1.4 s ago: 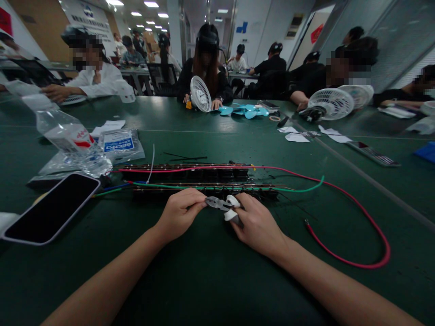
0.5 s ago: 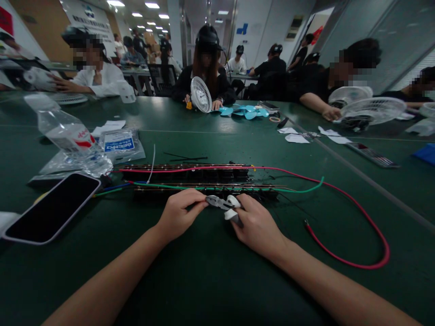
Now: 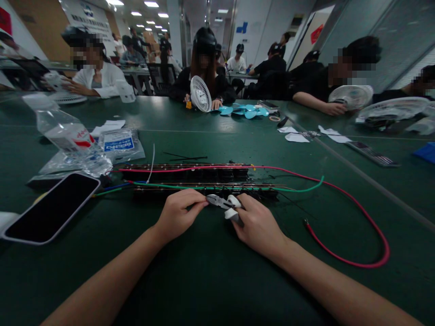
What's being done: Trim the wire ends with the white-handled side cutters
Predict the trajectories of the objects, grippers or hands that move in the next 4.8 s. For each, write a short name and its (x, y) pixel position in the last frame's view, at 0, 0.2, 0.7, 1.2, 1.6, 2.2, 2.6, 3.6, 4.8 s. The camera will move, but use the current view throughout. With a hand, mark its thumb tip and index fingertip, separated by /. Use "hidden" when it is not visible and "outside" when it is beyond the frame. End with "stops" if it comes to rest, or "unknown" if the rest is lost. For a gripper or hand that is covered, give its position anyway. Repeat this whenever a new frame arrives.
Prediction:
right hand: (233, 215)/(234, 218) (232, 215)/(233, 217) (232, 216)/(226, 209) (231, 217)/(226, 209) (231, 217)/(226, 208) (230, 216)/(226, 209) (228, 216)/(229, 214) (230, 216)/(227, 209) (230, 216)/(232, 218)

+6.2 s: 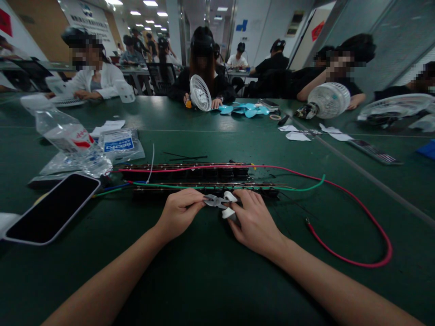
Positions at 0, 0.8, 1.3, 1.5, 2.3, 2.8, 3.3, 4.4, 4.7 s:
right hand: (229, 215)/(227, 207) (229, 215)/(229, 211) (229, 215)/(232, 216) (229, 215)/(231, 215) (230, 214)/(228, 209) (230, 215)/(228, 209) (229, 214)/(229, 212) (231, 215)/(228, 207) (230, 214)/(228, 208)

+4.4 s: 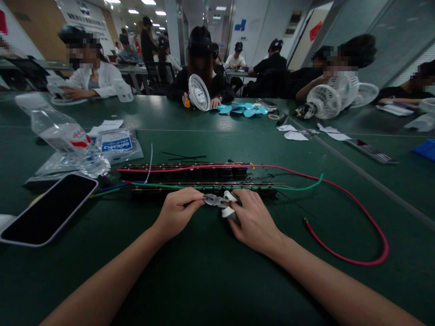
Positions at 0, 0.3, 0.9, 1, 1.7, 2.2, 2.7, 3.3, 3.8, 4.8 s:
right hand: (230, 214)/(227, 207) (229, 214)/(227, 207) (229, 214)/(226, 208) (228, 214)/(226, 208) (227, 213)/(226, 209) (228, 214)/(227, 211) (228, 213)/(227, 208) (228, 213)/(226, 207) (228, 213)/(226, 209) (230, 213)/(232, 216)

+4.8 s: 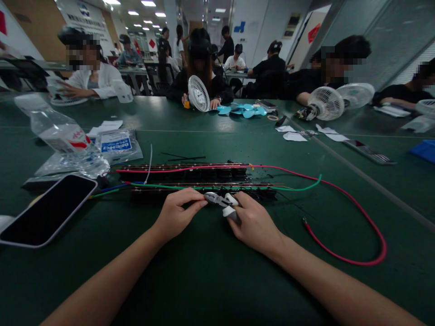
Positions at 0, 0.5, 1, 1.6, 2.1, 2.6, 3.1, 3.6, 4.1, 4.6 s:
right hand: (229, 213)/(231, 216) (231, 212)/(228, 210) (227, 215)/(224, 208) stops

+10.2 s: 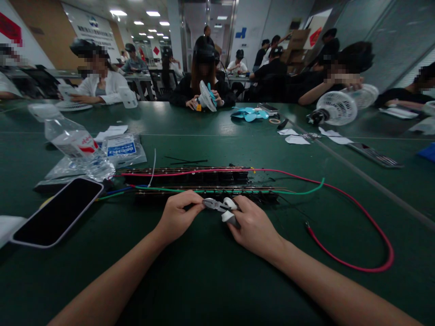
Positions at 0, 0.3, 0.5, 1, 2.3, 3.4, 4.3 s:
right hand: (229, 218)/(230, 220) (230, 218)/(226, 212) (229, 218)/(226, 212) (229, 219)/(224, 208) (227, 219)/(225, 212) (228, 217)/(226, 215) (229, 219)/(226, 215)

